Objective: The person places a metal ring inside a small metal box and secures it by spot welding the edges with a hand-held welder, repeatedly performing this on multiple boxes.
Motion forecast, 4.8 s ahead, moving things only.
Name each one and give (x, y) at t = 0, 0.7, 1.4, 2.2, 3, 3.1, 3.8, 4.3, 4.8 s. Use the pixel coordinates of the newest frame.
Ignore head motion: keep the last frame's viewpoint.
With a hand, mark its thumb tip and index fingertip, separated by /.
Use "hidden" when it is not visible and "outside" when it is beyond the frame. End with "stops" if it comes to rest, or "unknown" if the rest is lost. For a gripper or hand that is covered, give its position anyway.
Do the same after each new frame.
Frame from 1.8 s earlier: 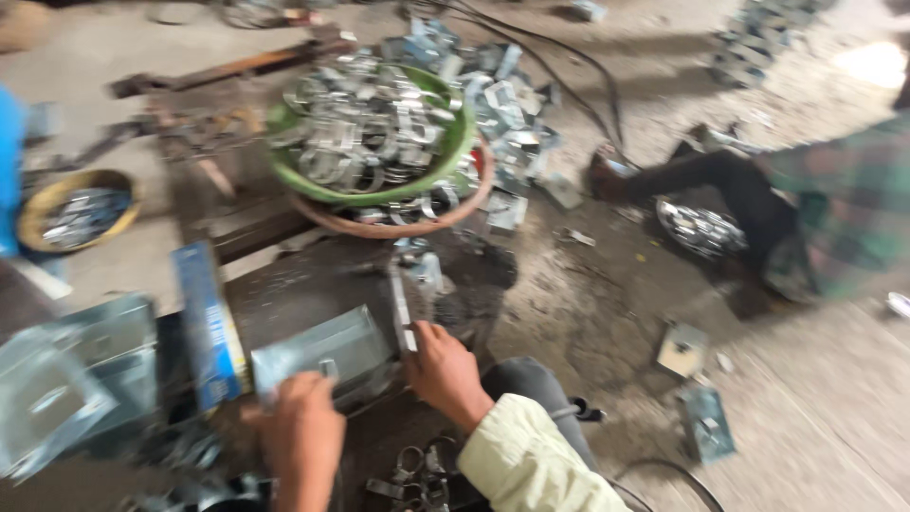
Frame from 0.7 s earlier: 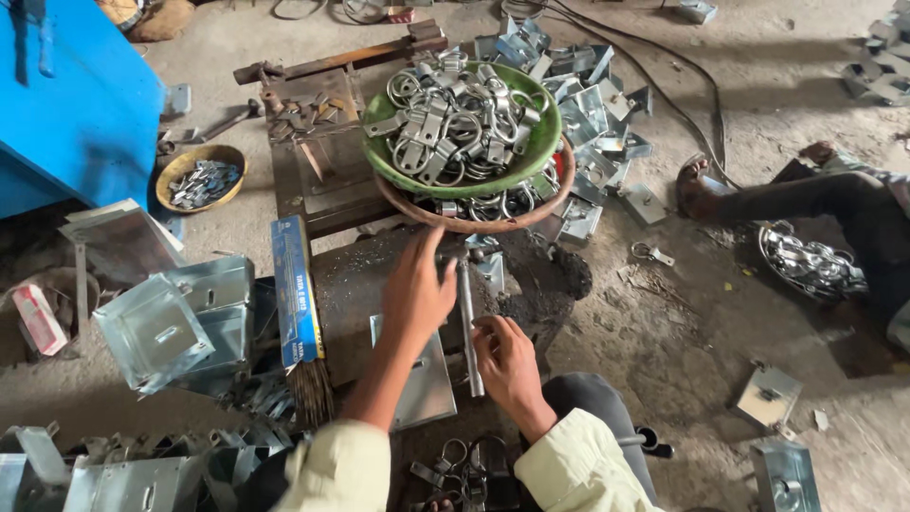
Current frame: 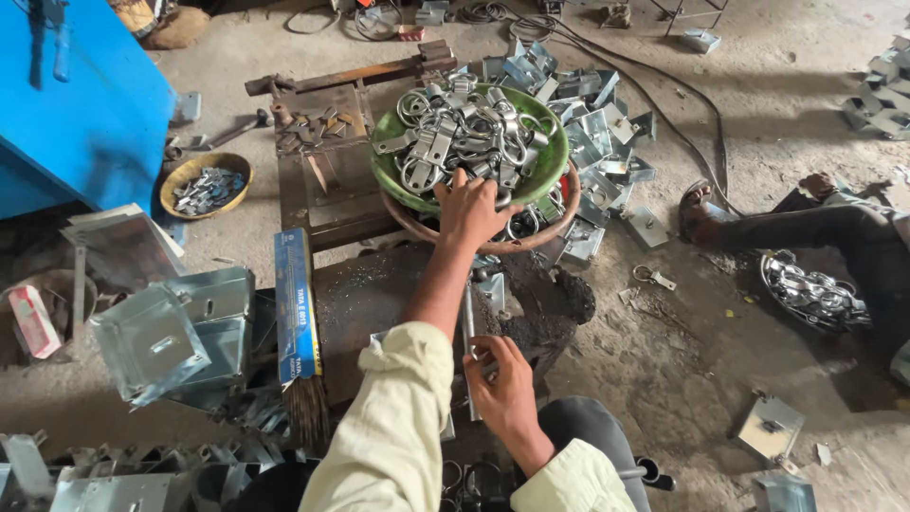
shallow galvanized metal box: (444, 398) (444, 398) (444, 398) (410, 372) (414, 366) (414, 366) (370, 325) (374, 307) (370, 309)
steel hammer: (468, 324) (423, 352) (423, 352) (471, 328) (417, 413) (408, 404) (456, 357) (427, 379) (396, 375)
metal ring with hinge tab: hidden (375, 414) (410, 407) (411, 387) (420, 385) (412, 383) hidden hidden hidden
left hand: (519, 209)/(491, 192) (355, 401)/(355, 399) (430, 446)/(427, 431) (443, 442)/(423, 421) (448, 445)/(433, 416) (448, 444)/(427, 416) (363, 278)/(353, 307) (352, 254)/(345, 279) (359, 249)/(352, 275)
right hand: (469, 358)/(471, 340) (392, 436)/(393, 438) (416, 408)/(413, 388) (472, 368)/(478, 356) (449, 453)/(448, 398) (446, 432)/(437, 386) (463, 393)/(476, 347) (439, 429)/(459, 387) (412, 418)/(422, 382)

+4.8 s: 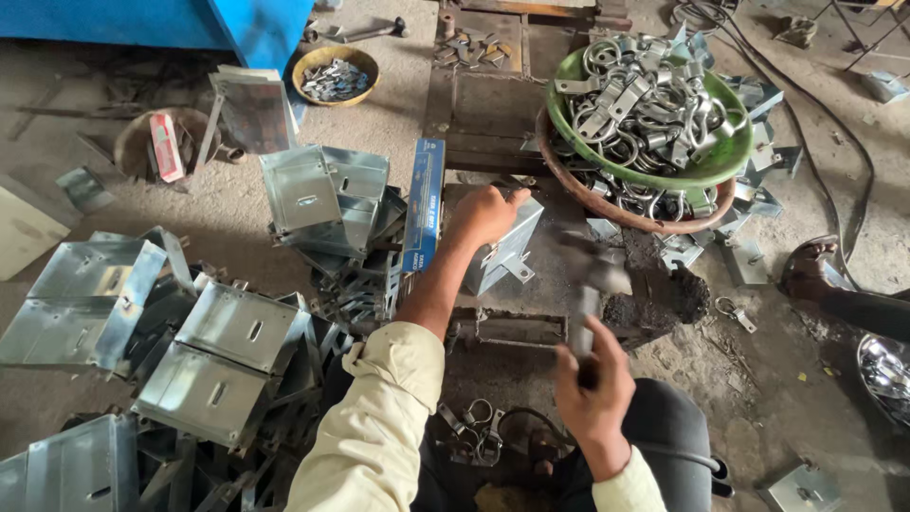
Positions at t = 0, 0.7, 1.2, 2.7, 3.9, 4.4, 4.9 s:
shallow galvanized metal box: (506, 246) (505, 244) (503, 240) (506, 267) (513, 273) stops
steel hammer: (587, 302) (570, 278) (548, 280) (574, 294) stops
left hand: (525, 189)/(497, 211) (520, 186)/(498, 208) (519, 185)/(497, 205) (462, 293)/(445, 304) (511, 258)/(512, 252) stops
right hand: (566, 346)/(596, 318) (558, 328)/(573, 294) (554, 324)/(559, 291) (698, 438)/(676, 439) (511, 331)/(556, 307) (504, 328)/(549, 302) (511, 327)/(560, 302)

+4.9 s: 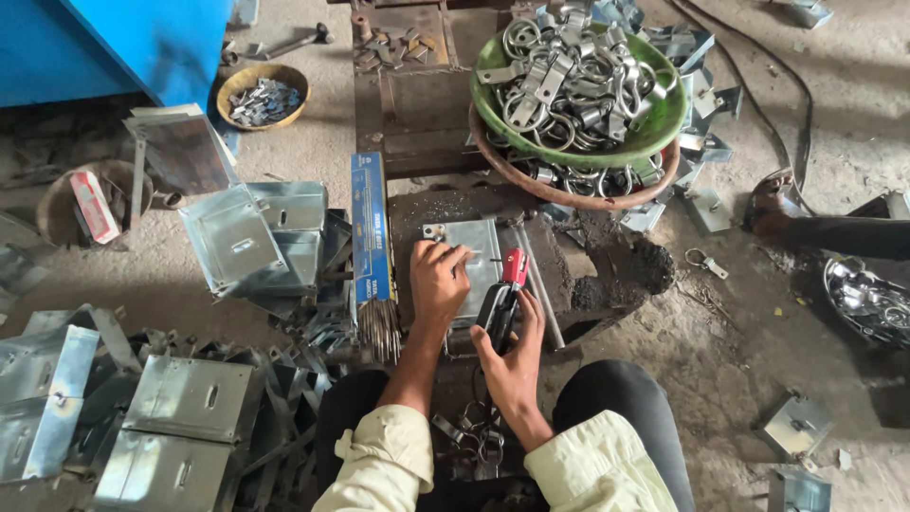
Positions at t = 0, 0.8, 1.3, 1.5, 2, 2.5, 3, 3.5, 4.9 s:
red and black welding electrode holder: (502, 296) (494, 292) (492, 293) (493, 293) (493, 293) (492, 297) (503, 294) (491, 294) (518, 282)
right hand: (475, 328)/(522, 292) (467, 325)/(509, 285) (467, 325)/(509, 285) (468, 325)/(509, 284) (467, 326)/(508, 286) (467, 325)/(507, 285) (481, 321)/(520, 286) (472, 323)/(508, 287) (501, 314)/(539, 279)

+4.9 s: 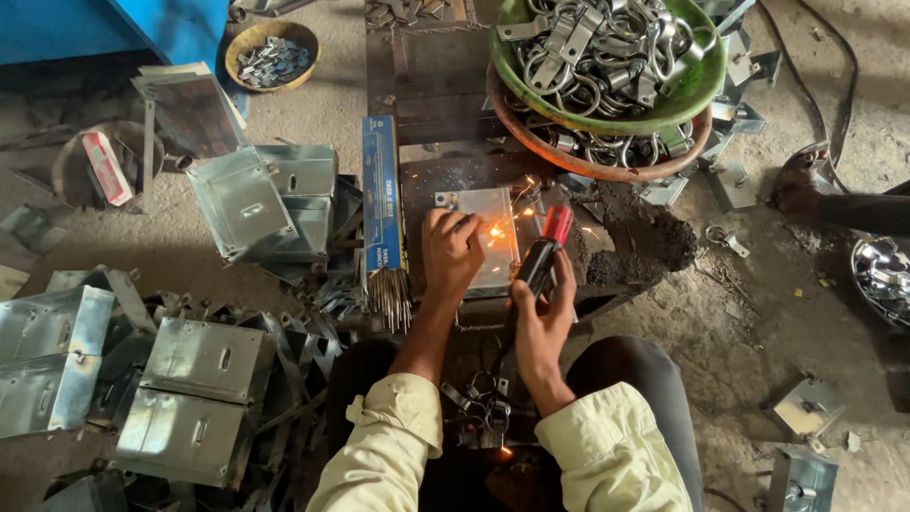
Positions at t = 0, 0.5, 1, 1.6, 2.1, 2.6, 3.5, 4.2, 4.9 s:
shallow galvanized metal box: (479, 239) (481, 240) (491, 243) (481, 248) (467, 283) (502, 299) (485, 252) (471, 270) (468, 269)
metal ring with hinge tab: hidden hidden hidden hidden (457, 298) (497, 327) hidden (458, 302) (458, 293)
red and black welding electrode holder: (542, 253) (726, 288) (720, 401) (719, 421) stops
left hand: (474, 227)/(478, 219) (473, 229)/(480, 217) (496, 255)/(450, 231) (519, 294)/(441, 270) (407, 325)/(465, 308) (434, 352)/(489, 331) (436, 287)/(450, 276) (426, 313)/(485, 309) (407, 325)/(468, 308)
right hand: (518, 286)/(559, 252) (754, 313)/(715, 285) (720, 419)/(697, 416) (731, 427)/(734, 429) (657, 451)/(665, 432) (489, 421)/(487, 368) (737, 453)/(713, 481) (488, 326)/(497, 285) (490, 292)/(491, 268)

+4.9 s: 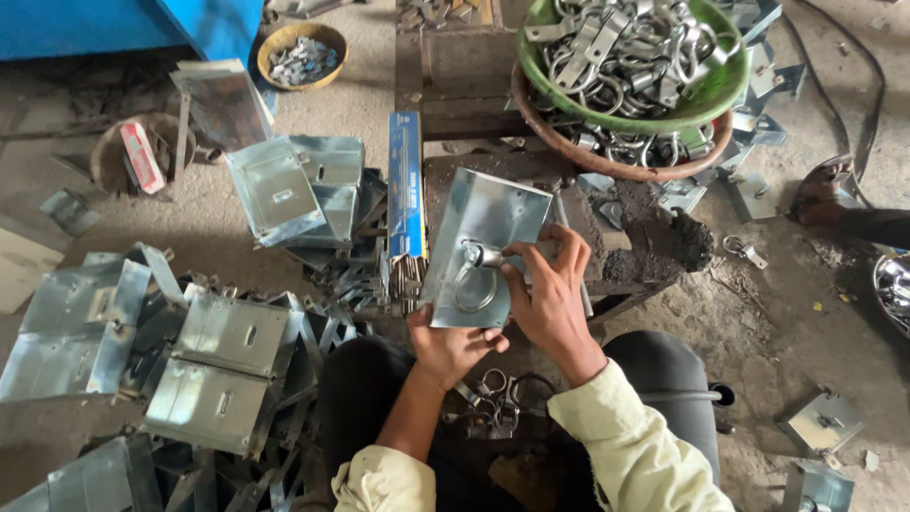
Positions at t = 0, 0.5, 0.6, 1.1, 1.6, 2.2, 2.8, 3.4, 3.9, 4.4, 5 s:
shallow galvanized metal box: (488, 249) (510, 236) stops
red and black welding electrode holder: (722, 395) (722, 395) (722, 395) (733, 285) (539, 267) (532, 265) (533, 265) (533, 268) (541, 276) (508, 266) (510, 265)
left hand: (427, 303)/(484, 291) (466, 285)/(464, 202) (468, 280)/(460, 200) (485, 338)/(484, 313) (492, 399)/(491, 377) (495, 400)/(488, 367) (496, 404)/(491, 379) (493, 404)/(488, 372) (500, 387)/(497, 362) (501, 391)/(491, 371) (493, 383)/(490, 350)
right hand: (508, 271)/(509, 247) (742, 403)/(732, 416) (722, 408)/(691, 419) (764, 291)/(724, 266) (507, 299)/(551, 264) (498, 296)/(539, 261) (496, 297)/(537, 263) (503, 298)/(538, 264) (512, 295)/(549, 263) (520, 308)/(519, 270) (526, 299)/(523, 267)

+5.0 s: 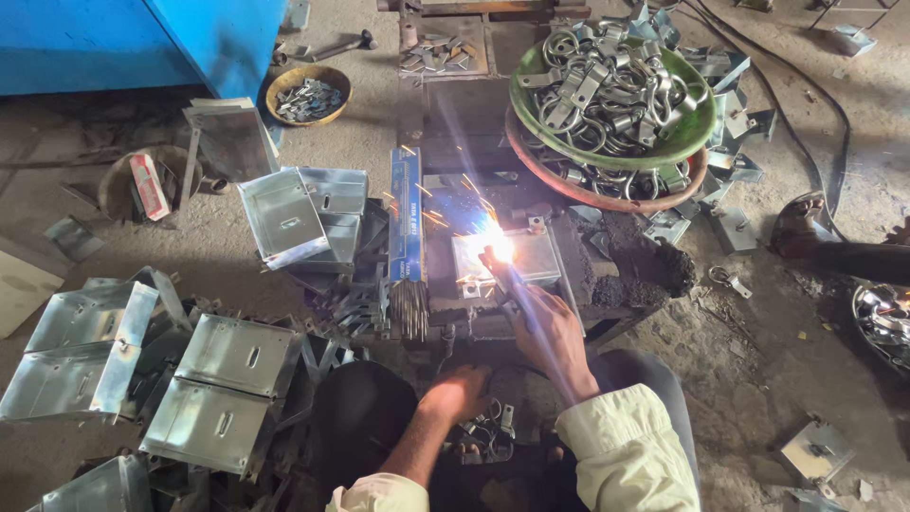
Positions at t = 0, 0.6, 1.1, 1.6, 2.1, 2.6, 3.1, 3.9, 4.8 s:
shallow galvanized metal box: (506, 260) (506, 260) (506, 260) (506, 260) (506, 260) (506, 260) (505, 254) (532, 279) (793, 507)
red and black welding electrode holder: (505, 280) (509, 282) (509, 283) (510, 285) (503, 288) (588, 288) (591, 296) (729, 410) (711, 432)
shallow galvanized metal box: (813, 502) (813, 502) (813, 502) (813, 502) (813, 502) (813, 502) (813, 502) (813, 502) outside
left hand: (491, 400)/(487, 368) (489, 406)/(482, 379) (487, 407)/(481, 376) (486, 404)/(479, 379) (483, 400)/(476, 376) (464, 310)/(455, 282) (468, 298)/(442, 227) (488, 303)/(492, 317) (550, 348)/(556, 325)
right hand: (520, 314)/(517, 283) (521, 316)/(518, 284) (520, 316)/(520, 285) (520, 315)/(521, 286) (520, 324)/(515, 295) (608, 305)/(583, 293) (600, 323)/(597, 299) (736, 432)/(717, 438) (801, 472)/(806, 474)

